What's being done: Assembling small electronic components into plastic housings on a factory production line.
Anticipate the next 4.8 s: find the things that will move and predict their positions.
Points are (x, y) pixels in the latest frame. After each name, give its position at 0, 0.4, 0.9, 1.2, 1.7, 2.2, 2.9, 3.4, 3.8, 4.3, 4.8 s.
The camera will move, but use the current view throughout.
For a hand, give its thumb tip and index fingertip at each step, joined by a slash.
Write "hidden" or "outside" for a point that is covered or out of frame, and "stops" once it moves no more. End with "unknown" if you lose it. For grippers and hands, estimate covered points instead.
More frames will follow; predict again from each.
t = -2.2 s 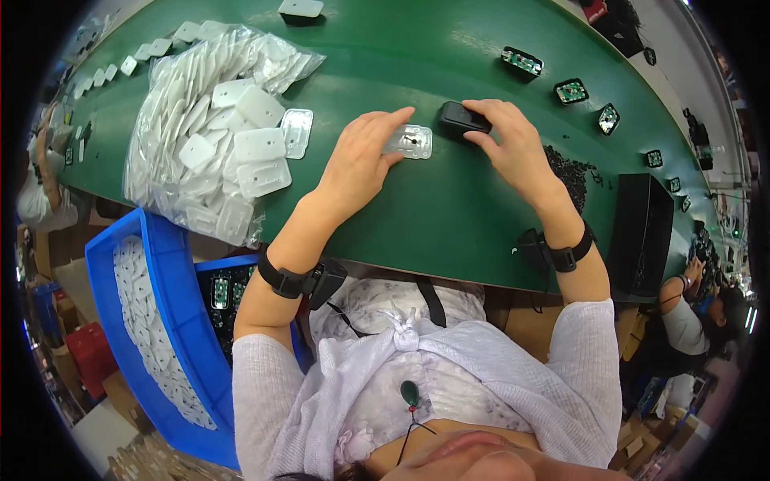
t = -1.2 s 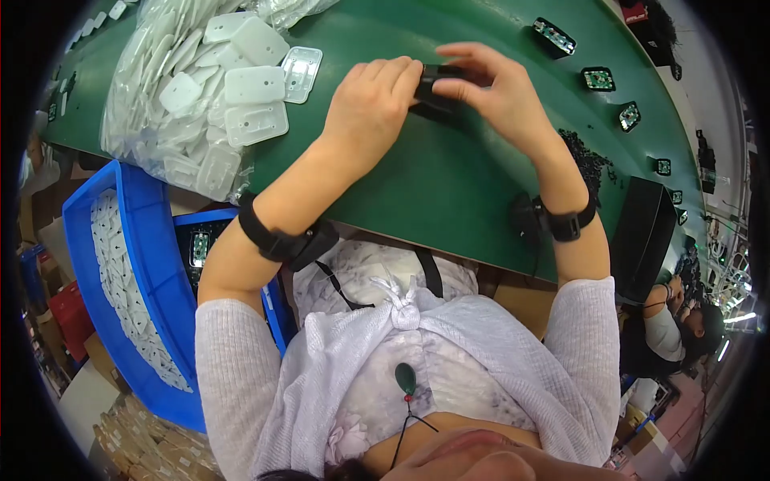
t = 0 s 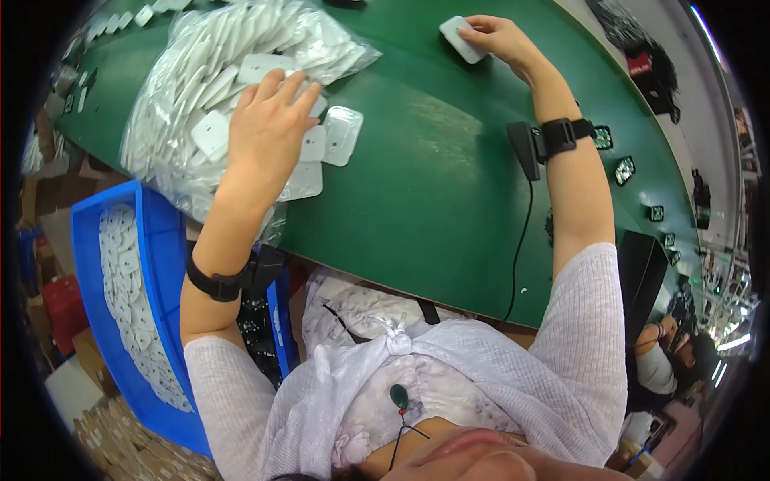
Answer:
white plastic cover: (462, 38) (479, 38) stops
white plastic cover: hidden (265, 73) (419, 129) (486, 165) (484, 165) (485, 160) (490, 154) (492, 152) (493, 163) (444, 136) (452, 153)
black housing with circuit board: (575, 112) (575, 112) (575, 112) (575, 112) (575, 112) (575, 112) (575, 112) (575, 112) (575, 112) (575, 112) (529, 96)
small black button: hidden hidden hidden hidden (530, 199) (497, 164) (488, 160) (481, 157) hidden hidden hidden
left hand: (301, 113)/(315, 86) (299, 98)/(303, 77) (400, 127)/(409, 115) (471, 156)/(488, 147) (472, 152)/(485, 146) (482, 165)/(488, 154) (477, 155)/(483, 145) (479, 160)/(478, 162) (481, 167)/(482, 166) (425, 116)/(423, 113) (467, 156)/(437, 122)
right hand: (460, 32)/(462, 26) (536, 35)/(534, 30) (558, 203)/(561, 199) (556, 206)/(559, 204) (543, 181)/(543, 174) (511, 163)/(510, 155) (498, 171)/(503, 170) (487, 166)/(492, 167) (489, 169)/(505, 167) (516, 94)/(533, 80) (524, 90)/(532, 74)

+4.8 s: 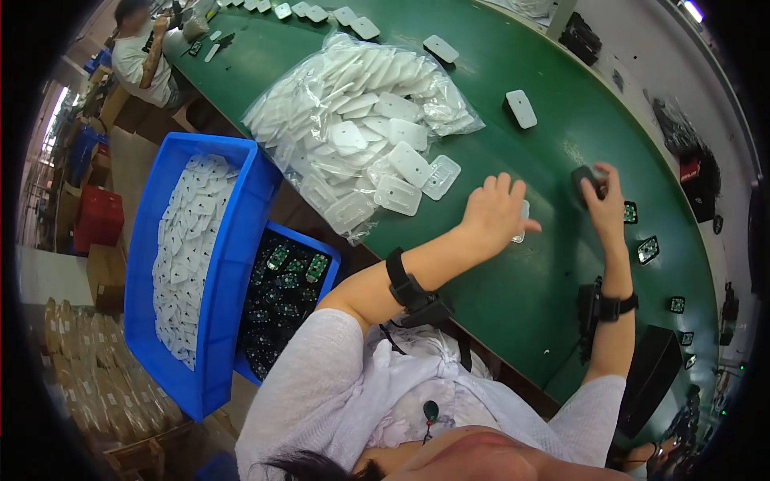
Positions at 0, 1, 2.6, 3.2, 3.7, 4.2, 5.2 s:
white plastic cover: (520, 221) hidden (512, 235) (560, 169) (552, 135) (549, 127) (549, 127)
black housing with circuit board: (587, 185) (513, 225) (507, 235) (555, 150) (543, 143) (537, 134) (537, 134)
white plastic cover: (409, 164) (409, 164) (409, 164) (409, 164) hidden hidden (558, 239)
left hand: (530, 227)/(515, 193) (478, 216)/(508, 203) (491, 218)/(489, 217) (474, 185)/(477, 169) (411, 177)/(429, 161) (415, 168)/(424, 150) (554, 237)/(559, 228)
right hand: (586, 183)/(595, 171) (523, 236)/(525, 211) (521, 224)/(517, 196) (560, 154)/(562, 137) (541, 124)/(541, 121) (597, 147)/(597, 141) (559, 242)/(563, 240)

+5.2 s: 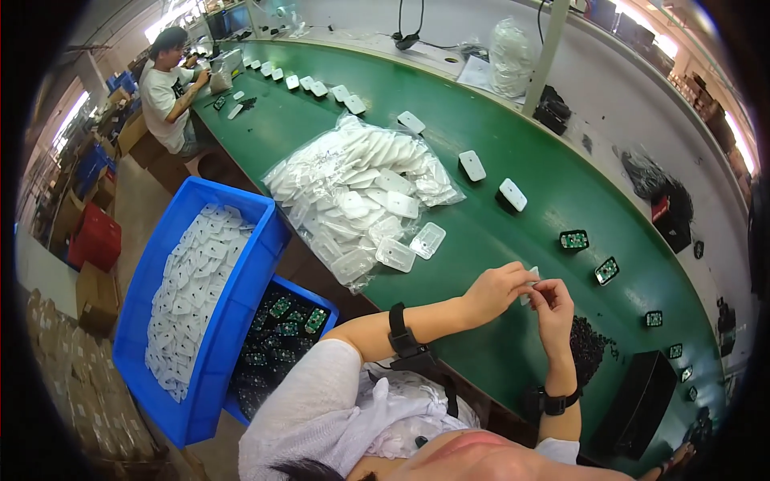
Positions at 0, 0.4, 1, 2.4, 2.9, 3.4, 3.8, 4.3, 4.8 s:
white plastic cover: (529, 285) (522, 283) (523, 274) (509, 268) (488, 269) (491, 266) (486, 279) stops
black housing with circuit board: (574, 240) (574, 240) (574, 240) (574, 240) (556, 226) (541, 281) stops
small black button: hidden hidden (519, 279) (504, 265) (483, 268) (486, 262) hidden hidden hidden
left hand: (527, 286)/(531, 277) (521, 284)/(520, 280) (512, 280)/(518, 264) (494, 255)/(498, 253) (488, 250)/(489, 248) (483, 283)/(486, 253) (471, 288)/(485, 261) (473, 288)/(488, 264) unknown
right hand: (533, 291)/(536, 289) (530, 285)/(531, 284) (525, 284)/(527, 283) (528, 267)/(534, 257) (552, 236)/(563, 224) (537, 279)/(545, 267) (496, 280)/(496, 273) (498, 285)/(499, 278) (504, 286)/(499, 279)

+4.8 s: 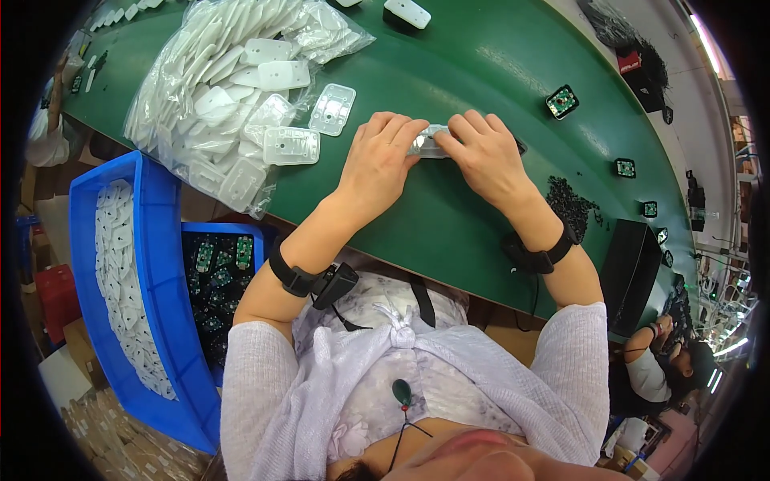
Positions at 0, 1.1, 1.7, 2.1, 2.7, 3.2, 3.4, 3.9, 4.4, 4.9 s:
white plastic cover: (432, 141) (431, 141) (431, 141) (432, 143) (432, 142) (431, 141) (433, 145) (431, 147) (439, 136) (446, 125)
black housing with circuit board: (519, 146) (519, 146) (519, 146) hidden hidden hidden (502, 141) (468, 138) (428, 145) (440, 110)
right hand: (454, 144)/(445, 136) (447, 145)/(445, 137) (452, 148)/(442, 137) (474, 137)/(467, 126) (449, 144)/(447, 136) (471, 140)/(469, 122) (511, 159)/(519, 126) (485, 148)/(484, 121) (448, 158)/(437, 131) (466, 112)/(456, 97)

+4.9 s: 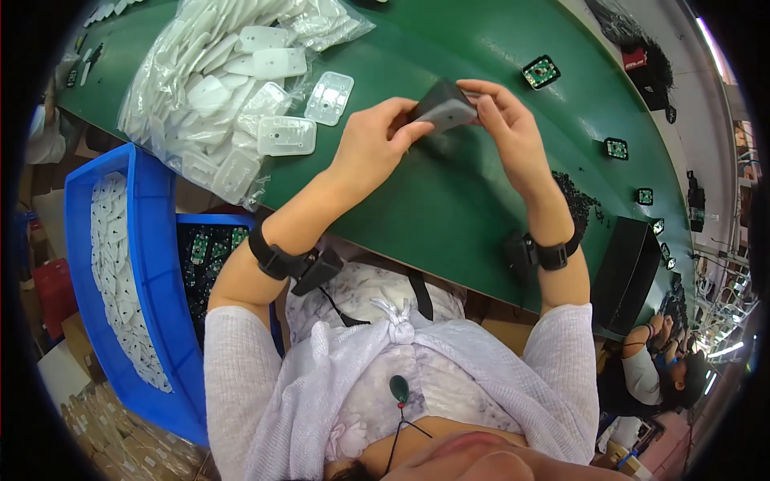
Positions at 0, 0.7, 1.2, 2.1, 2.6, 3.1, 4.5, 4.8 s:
white plastic cover: (446, 115) (468, 34) (463, 18) (434, 3) stops
black housing with circuit board: (440, 100) (462, 19) (455, 27) (426, 14) stops
white plastic cover: (328, 97) (328, 97) (340, 98) (429, 151) (466, 166) (456, 172) (463, 158) (407, 136)
black housing with circuit board: (540, 72) (540, 72) (540, 72) (540, 72) (540, 72) (540, 72) (540, 72) (513, 49)
small black button: hidden hidden hidden hidden (489, 158) (460, 161) (449, 154) (406, 128)
left hand: (424, 131)/(412, 103) (357, 116)/(334, 82) (333, 119)/(326, 76) (406, 152)/(438, 126) (460, 158)/(463, 144) (444, 164)/(455, 159) (436, 150)/(441, 148) (401, 108)/(405, 103)
right hand: (467, 102)/(458, 87) (471, 30)/(474, 11) (454, 12)/(456, 11) (531, 189)/(536, 185) (501, 162)/(498, 156) (471, 166)/(476, 157) (456, 165)/(470, 161) (518, 30)/(537, 32)

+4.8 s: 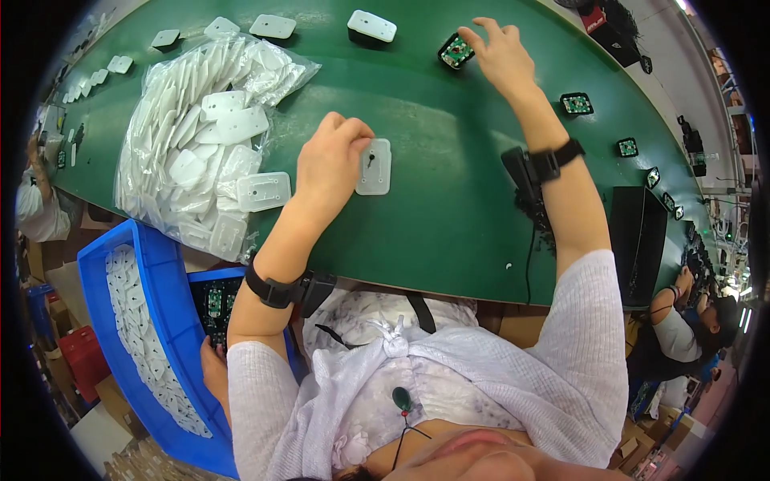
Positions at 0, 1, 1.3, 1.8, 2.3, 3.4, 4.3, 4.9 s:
white plastic cover: (373, 166) (401, 175) (410, 166) (426, 150) (441, 134) (412, 34) stops
black housing with circuit board: (457, 51) (416, 165) (406, 172) (412, 169) (433, 111) (409, 42) stops
left hand: (363, 140)/(365, 134) (370, 187)/(382, 145) (357, 192)/(389, 159) (383, 195)/(399, 157) (427, 148)/(425, 141) (267, 155)/(265, 154) (276, 363)/(247, 380) (261, 341)/(231, 360)
right hand: (459, 29)/(480, 24) (441, 179)/(422, 146) (427, 183)/(408, 155) (434, 174)/(411, 145) (444, 134)/(442, 92) (404, 21)/(389, 9) (230, 306)/(209, 284) (245, 343)/(215, 320)

